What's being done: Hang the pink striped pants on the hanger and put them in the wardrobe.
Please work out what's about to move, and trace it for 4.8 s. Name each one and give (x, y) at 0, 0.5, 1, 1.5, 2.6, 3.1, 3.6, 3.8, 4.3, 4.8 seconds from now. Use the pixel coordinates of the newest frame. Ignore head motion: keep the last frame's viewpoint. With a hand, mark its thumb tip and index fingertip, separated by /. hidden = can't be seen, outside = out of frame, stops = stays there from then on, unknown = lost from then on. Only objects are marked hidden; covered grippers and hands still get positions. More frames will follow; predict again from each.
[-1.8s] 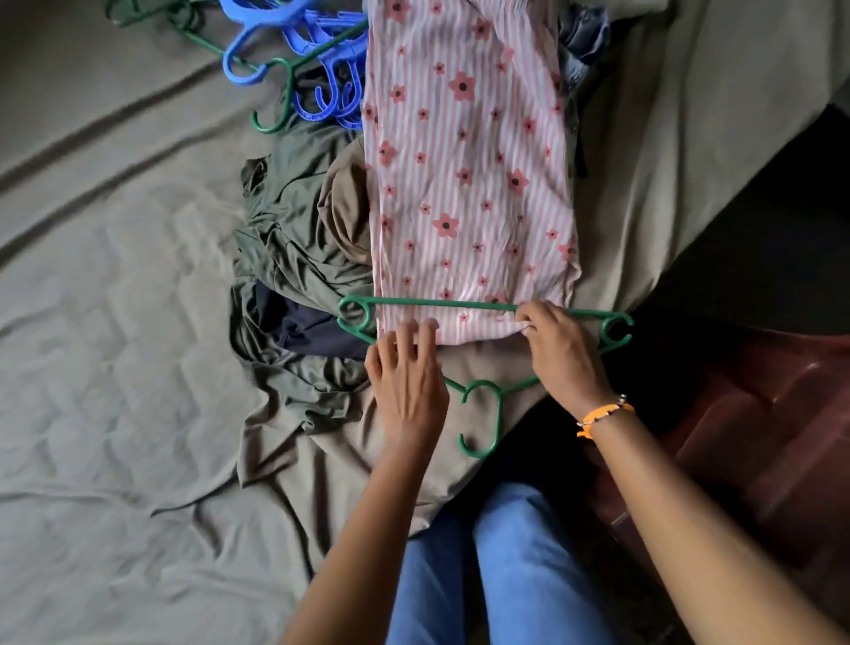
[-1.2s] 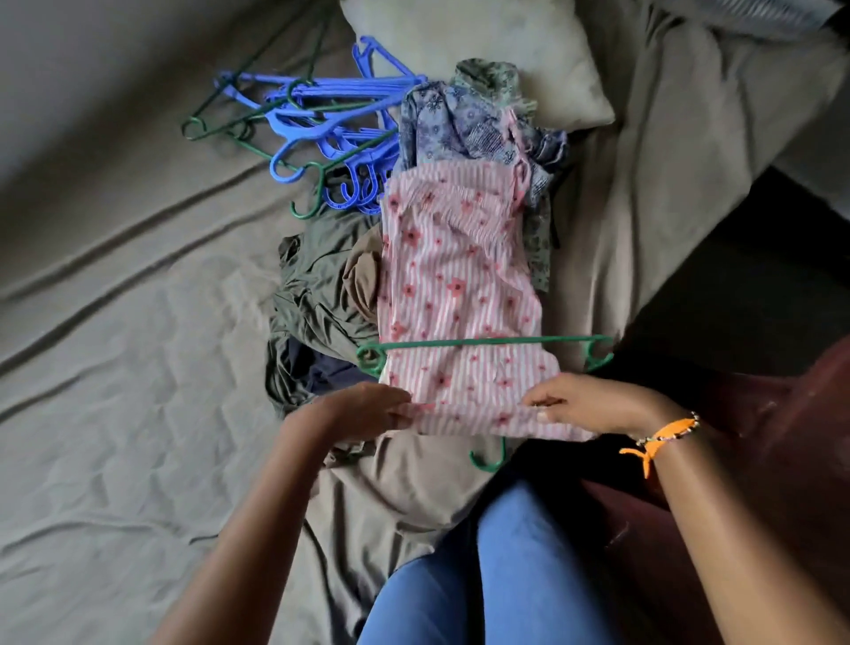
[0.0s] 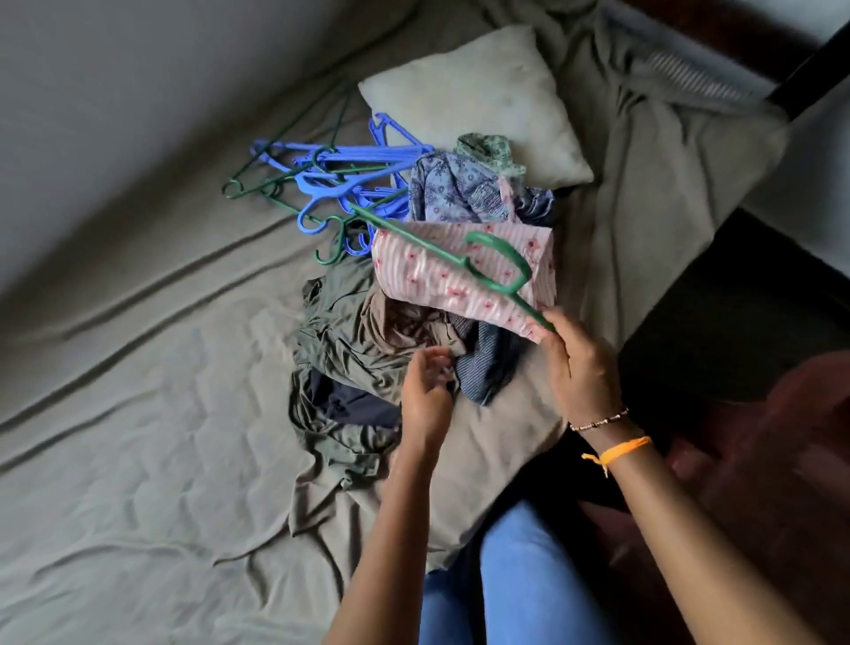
pink striped pants: (462, 273) (413, 371) (540, 555) outside hidden hidden hidden hidden hidden hidden
green plastic hanger: (467, 266) (629, 353) outside hidden hidden hidden hidden hidden hidden hidden
left hand: (437, 385)/(447, 356) (586, 332)/(529, 350) (732, 533)/(694, 556) outside unknown
right hand: (538, 319)/(532, 313) (734, 440)/(666, 396) outside unknown

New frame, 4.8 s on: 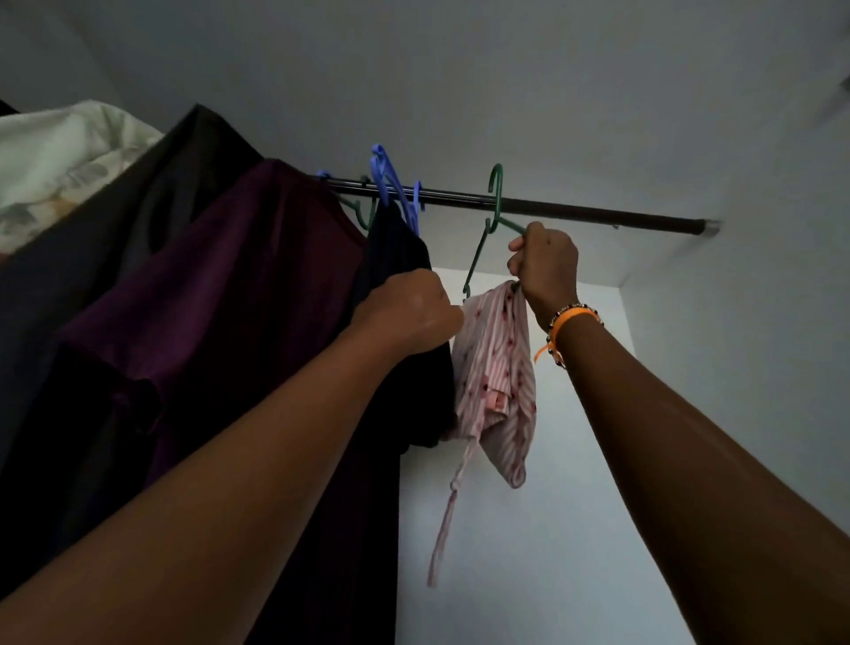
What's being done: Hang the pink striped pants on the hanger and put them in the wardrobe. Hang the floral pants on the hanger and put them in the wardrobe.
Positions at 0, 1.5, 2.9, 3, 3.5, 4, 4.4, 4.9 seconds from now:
pink striped pants: (495, 379) (407, 284) hidden hidden hidden hidden hidden hidden
green plastic hanger: (497, 239) (360, 68) hidden hidden hidden hidden hidden hidden
left hand: (460, 306)/(444, 316) (202, 481)/(247, 477) unknown
right hand: (531, 228)/(507, 251) (285, 516)/(268, 481) unknown

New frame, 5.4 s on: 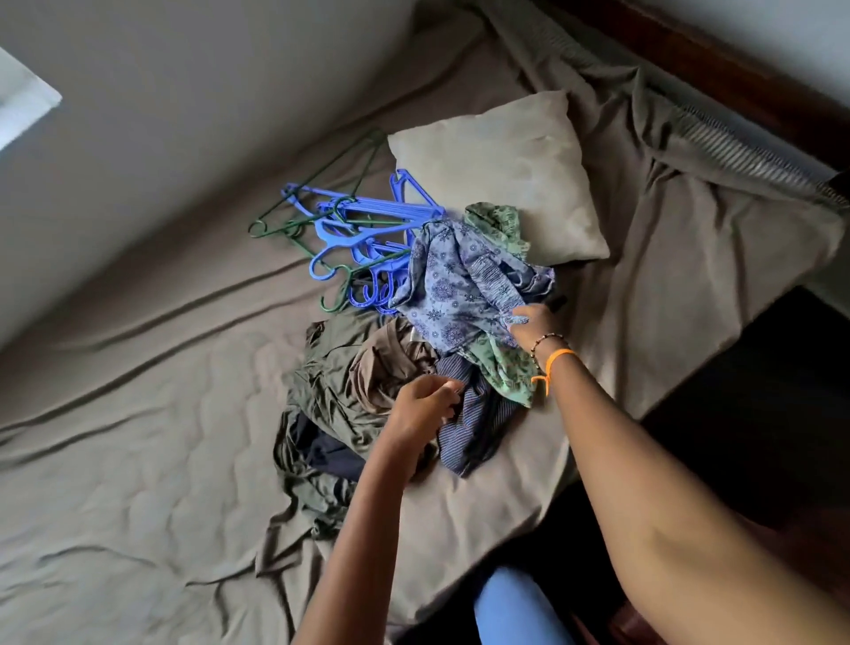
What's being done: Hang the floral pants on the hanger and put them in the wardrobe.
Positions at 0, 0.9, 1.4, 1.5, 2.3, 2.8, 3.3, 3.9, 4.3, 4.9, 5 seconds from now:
purple floral pants: (462, 286) (316, 329) hidden hidden hidden hidden hidden hidden outside (301, 322) (315, 336)
left hand: (453, 386)/(461, 388) (263, 424)/(226, 410) unknown
right hand: (511, 328)/(513, 318) (336, 388)/(329, 303) unknown

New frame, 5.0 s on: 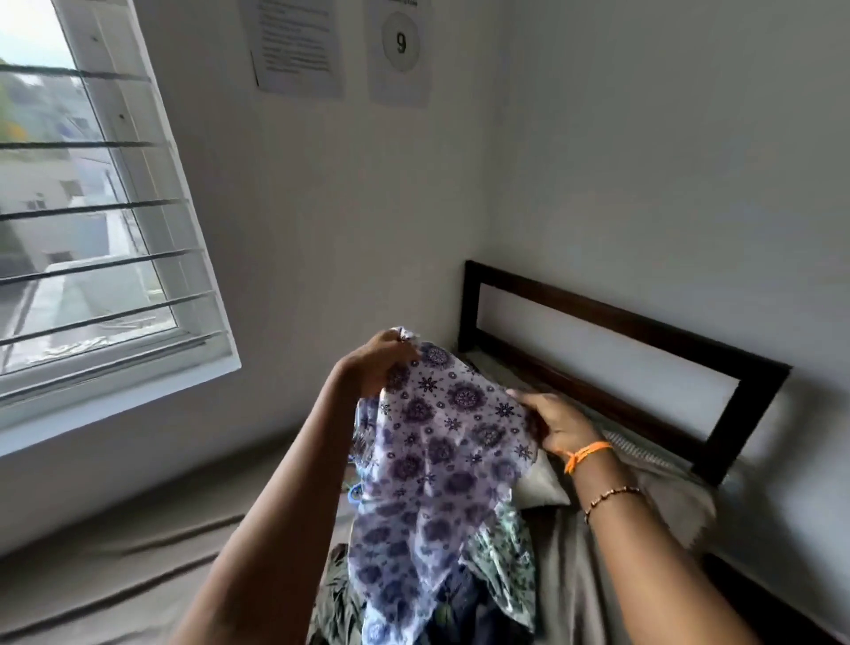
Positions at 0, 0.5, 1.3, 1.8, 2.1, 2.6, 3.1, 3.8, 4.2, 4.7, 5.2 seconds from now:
purple floral pants: (432, 465) (455, 416) (472, 469) (474, 424) (467, 474) (467, 414) (448, 589) (433, 592) (432, 591) (438, 576) (438, 576)
green plastic hanger: hidden hidden hidden hidden hidden hidden (381, 484) (374, 482) (387, 450) (412, 531) (420, 601)
tangled blue and green hangers: (363, 462) (363, 462) (363, 462) (363, 462) (363, 462) (363, 462) (363, 462) (363, 462) (356, 423) (343, 480) (351, 541)
left hand: (413, 354)/(414, 352) (416, 352)/(418, 341) (420, 352)/(431, 355) (419, 351)/(417, 340) (413, 365)/(410, 368) (407, 403)/(406, 392) outside outside outside outside outside
right hand: (497, 401)/(495, 405) (505, 357)/(504, 348) (535, 360)/(521, 354) (537, 337)/(528, 344) (542, 362)/(534, 373) (523, 409)/(512, 406) outside (402, 505)/(395, 487) (387, 448)/(384, 447) (425, 560)/(421, 566) outside

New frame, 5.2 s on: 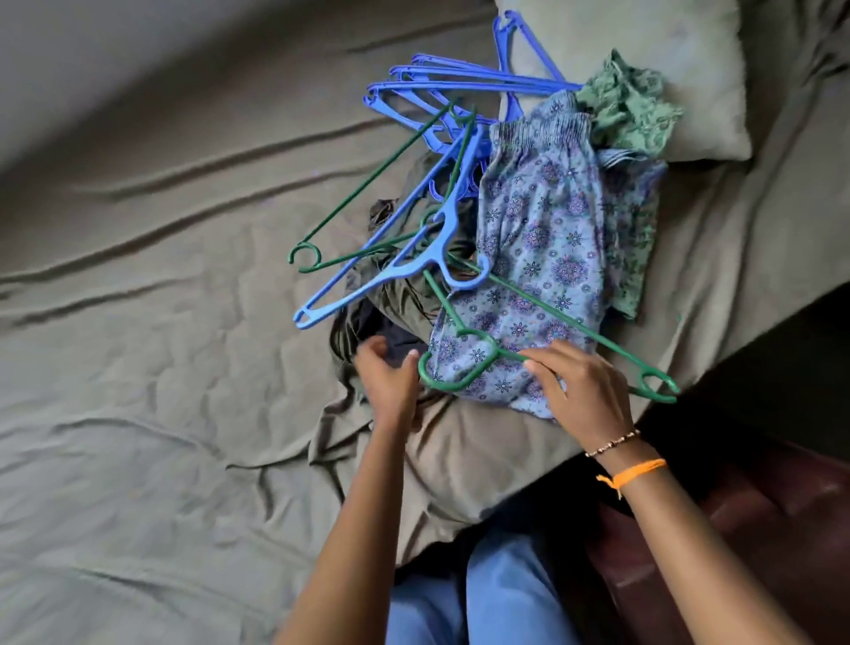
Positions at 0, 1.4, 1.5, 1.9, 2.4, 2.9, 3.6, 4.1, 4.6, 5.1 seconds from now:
purple floral pants: (534, 259) (534, 259) (534, 259) (534, 259) (534, 259) (536, 280) (566, 210) (560, 212) (561, 194) (608, 307)
green plastic hanger: (521, 326) (576, 228) (569, 239) (534, 358) (505, 408) (521, 401) (521, 401) (558, 319) (627, 212) hidden
tangled blue and green hangers: (398, 229) (380, 123) (366, 103) (410, 114) stops
left hand: (420, 345)/(394, 343) (355, 160)/(359, 172) (344, 138)/(351, 150) (418, 252)/(392, 231) (447, 393)/(458, 375) (463, 411)/(472, 397) (503, 136)/(499, 134) (507, 338)/(518, 329) (476, 367)/(495, 359) (756, 487)/(708, 330)
right hand: (530, 359)/(520, 355) (563, 255)/(571, 265) (571, 266)/(574, 273) (541, 396)/(542, 396) (545, 433)/(541, 404) (580, 435)/(589, 427) (676, 145)/(667, 135) (586, 370)/(570, 346) (628, 226)/(612, 234) unknown

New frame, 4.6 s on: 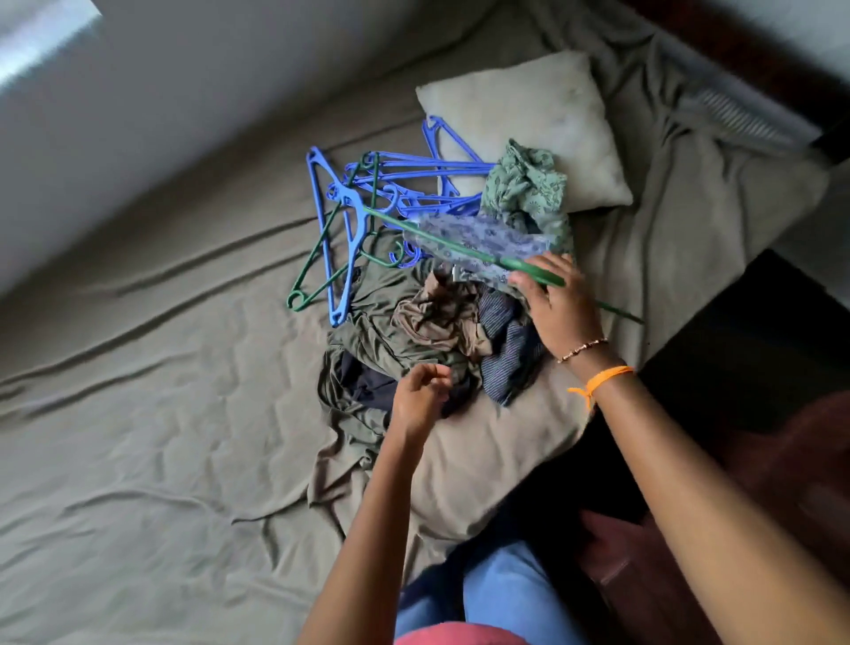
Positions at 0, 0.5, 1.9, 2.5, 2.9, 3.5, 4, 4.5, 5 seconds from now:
purple floral pants: (481, 249) (501, 336) hidden hidden hidden hidden hidden hidden hidden
green plastic hanger: (498, 263) (693, 453) hidden hidden hidden hidden hidden hidden hidden
left hand: (435, 390)/(447, 380) (552, 408)/(524, 328) unknown
right hand: (515, 269)/(510, 275) (689, 294)/(636, 331) unknown

